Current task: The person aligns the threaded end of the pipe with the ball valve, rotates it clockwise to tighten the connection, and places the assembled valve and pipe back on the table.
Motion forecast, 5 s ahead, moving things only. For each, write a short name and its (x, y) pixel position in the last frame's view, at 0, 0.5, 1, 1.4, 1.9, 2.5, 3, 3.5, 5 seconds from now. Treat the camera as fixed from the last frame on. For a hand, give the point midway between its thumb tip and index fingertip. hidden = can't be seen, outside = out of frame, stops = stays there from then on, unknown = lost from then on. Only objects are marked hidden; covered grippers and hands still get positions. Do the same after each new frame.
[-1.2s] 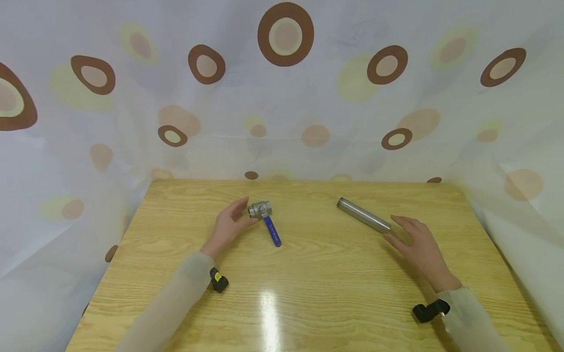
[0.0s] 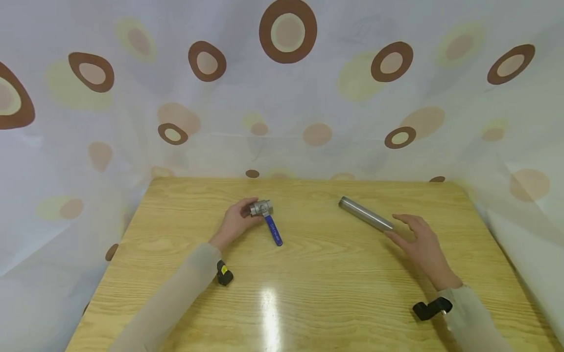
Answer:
metal ball valve with blue handle: (262, 209) (262, 209) (262, 210) (259, 208) (259, 211) (263, 215) (266, 219) (267, 221) (271, 225)
left hand: (267, 208) (268, 207) (268, 209) (266, 208) (265, 210) (269, 214) (271, 218) (272, 220) (276, 222)

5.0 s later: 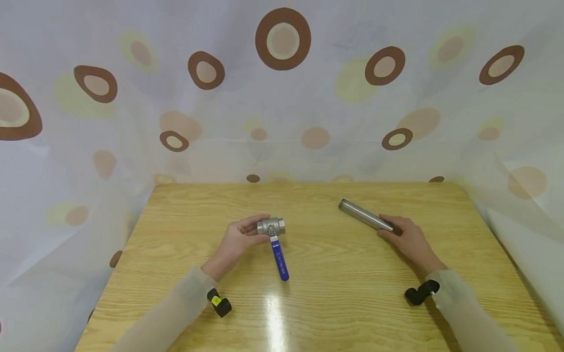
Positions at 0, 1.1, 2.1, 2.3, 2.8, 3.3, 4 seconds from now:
metal ball valve with blue handle: (271, 228) (272, 229) (271, 227) (271, 225) (273, 222) (275, 219) (279, 218)
threaded steel pipe: (368, 217) (370, 216) (372, 214) (371, 213) (368, 212) (363, 215) (356, 216)

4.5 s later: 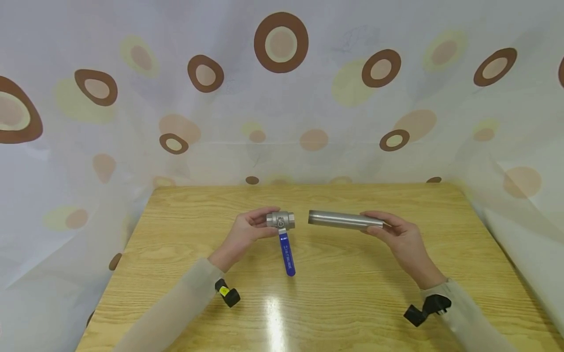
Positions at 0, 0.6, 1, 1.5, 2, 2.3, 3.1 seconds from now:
threaded steel pipe: (346, 221) (339, 223) (338, 224) (338, 224) (336, 222) stops

